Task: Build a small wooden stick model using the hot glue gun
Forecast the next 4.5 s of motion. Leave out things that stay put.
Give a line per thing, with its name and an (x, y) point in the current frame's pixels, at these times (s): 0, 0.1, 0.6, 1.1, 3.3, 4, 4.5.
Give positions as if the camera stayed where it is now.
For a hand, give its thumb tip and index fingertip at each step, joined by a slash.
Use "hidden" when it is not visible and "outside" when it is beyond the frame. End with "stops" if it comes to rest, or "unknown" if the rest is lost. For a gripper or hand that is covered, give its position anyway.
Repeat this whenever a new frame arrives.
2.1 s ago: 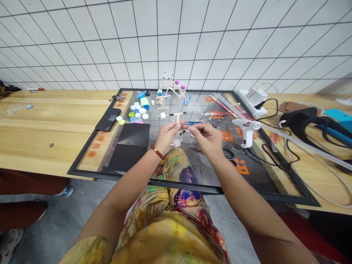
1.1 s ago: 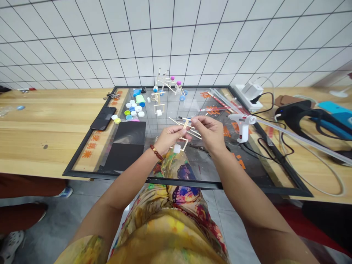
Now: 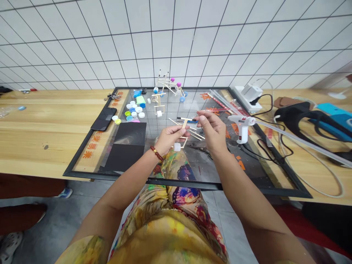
white hot glue gun: (243, 125) (243, 125) (243, 125) (243, 125) hidden (210, 114) (205, 116)
left hand: (189, 129)/(189, 128) (188, 129)/(189, 127) (190, 131)/(189, 129) (185, 127)/(185, 126) (179, 123)/(180, 128) (180, 125)/(182, 132) (180, 126)/(183, 132)
right hand: (199, 117)/(197, 113) (199, 117)/(195, 114) (192, 121)/(190, 122) (202, 115)/(194, 116) unknown

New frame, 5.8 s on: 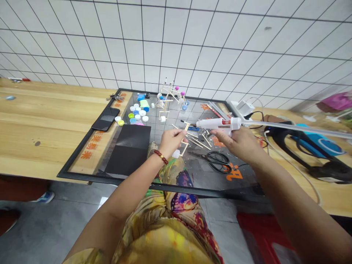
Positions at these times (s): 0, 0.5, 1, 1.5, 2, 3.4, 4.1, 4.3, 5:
white hot glue gun: (226, 126) (229, 126) (247, 129) (248, 136) stops
left hand: (187, 131)/(188, 138) (186, 130)/(188, 135) (183, 124)/(184, 128) (186, 125)/(186, 128) (189, 129)/(188, 130) (178, 124)/(179, 128) (186, 127)/(185, 129) (192, 132)/(189, 135) (194, 136)/(192, 139)
right hand: (211, 131)/(208, 127) (214, 131)/(211, 136) (231, 131)/(229, 137) (237, 137)/(239, 140) unknown

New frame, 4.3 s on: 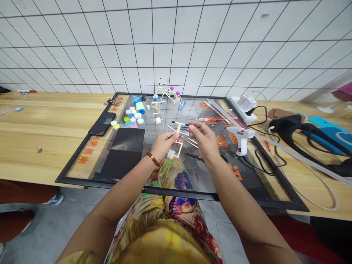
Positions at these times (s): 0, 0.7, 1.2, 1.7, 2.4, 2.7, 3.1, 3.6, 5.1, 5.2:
wooden stick model with white cap and black-tipped crossbar: (176, 139) (180, 143) stops
left hand: (183, 134)/(182, 136) (186, 137)/(186, 140) stops
right hand: (189, 127)/(189, 124) (189, 129)/(188, 127) (193, 134)/(186, 129) (192, 133)/(188, 124) (188, 135)/(182, 127) stops

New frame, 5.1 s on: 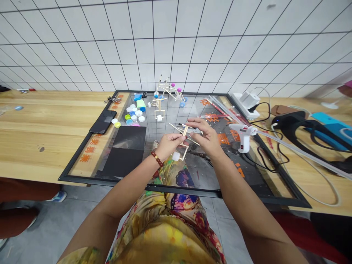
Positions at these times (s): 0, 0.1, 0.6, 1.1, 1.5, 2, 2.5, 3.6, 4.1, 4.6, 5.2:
wooden stick model with white cap and black-tipped crossbar: (183, 141) (183, 141) (171, 133) (174, 133) (172, 134) (178, 125) (168, 125) (182, 138) stops
left hand: (190, 137)/(189, 139) (190, 137)/(189, 139) (177, 128)/(176, 129) (177, 127)/(176, 128) (174, 125)/(172, 127) (177, 129)/(173, 123) (173, 125)/(172, 122) (190, 144)/(185, 139) stops
right hand: (190, 134)/(185, 126) (190, 133)/(185, 126) (191, 131)/(193, 115) (182, 131)/(179, 131) (177, 137)/(177, 137) (183, 131)/(182, 132) (179, 134)/(178, 136) (183, 130)/(184, 133) (185, 128)/(185, 133) (187, 126)/(184, 134) (194, 124)/(190, 122)

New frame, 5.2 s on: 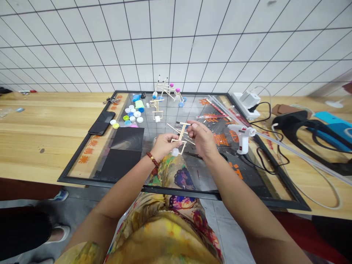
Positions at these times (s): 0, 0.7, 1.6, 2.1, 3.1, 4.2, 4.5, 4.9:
wooden stick model with white cap and black-tipped crossbar: (180, 139) (180, 139) (177, 138) (174, 137) (177, 140) (175, 137) (173, 133) (171, 136)
left hand: (185, 143)/(181, 141) (185, 143)/(183, 141) (183, 139)/(180, 140) (179, 136)/(177, 138) (182, 139)/(180, 141) (181, 136)/(178, 138) (178, 132)/(176, 133) (176, 129)/(176, 131)
right hand: (191, 125)/(187, 123) (190, 125)/(188, 128) (195, 121)/(188, 124) (185, 127)/(184, 125) (190, 129)/(192, 120) (186, 128)/(188, 124) (180, 132)/(180, 132) (175, 137)/(177, 139)

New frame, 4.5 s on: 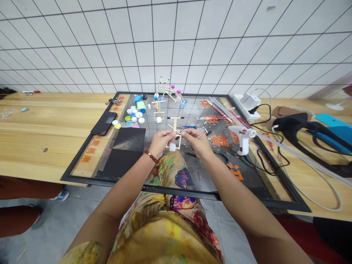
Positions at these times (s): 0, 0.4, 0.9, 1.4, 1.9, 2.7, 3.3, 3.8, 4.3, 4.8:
wooden stick model with white cap and black-tipped crossbar: (174, 133) (172, 137) (175, 142) (176, 143) (175, 143) (176, 145) (176, 144) (172, 142) (174, 142) (173, 137)
left hand: (179, 133)/(177, 134) (177, 129)/(177, 132) (183, 135)/(181, 137) (184, 137)/(182, 138) (183, 137)/(181, 139) (185, 138)/(182, 140) (184, 137)/(181, 139) (179, 134)/(176, 135) (181, 135)/(175, 136) (176, 129)/(174, 132)
right hand: (181, 133)/(181, 133) (176, 137)/(178, 140) (186, 130)/(184, 128) (186, 130)/(184, 130) (185, 132)/(184, 128) (191, 129)/(191, 131) (194, 126)/(189, 126) (185, 130)/(183, 129) (188, 131)/(187, 129) (183, 132)/(181, 131)

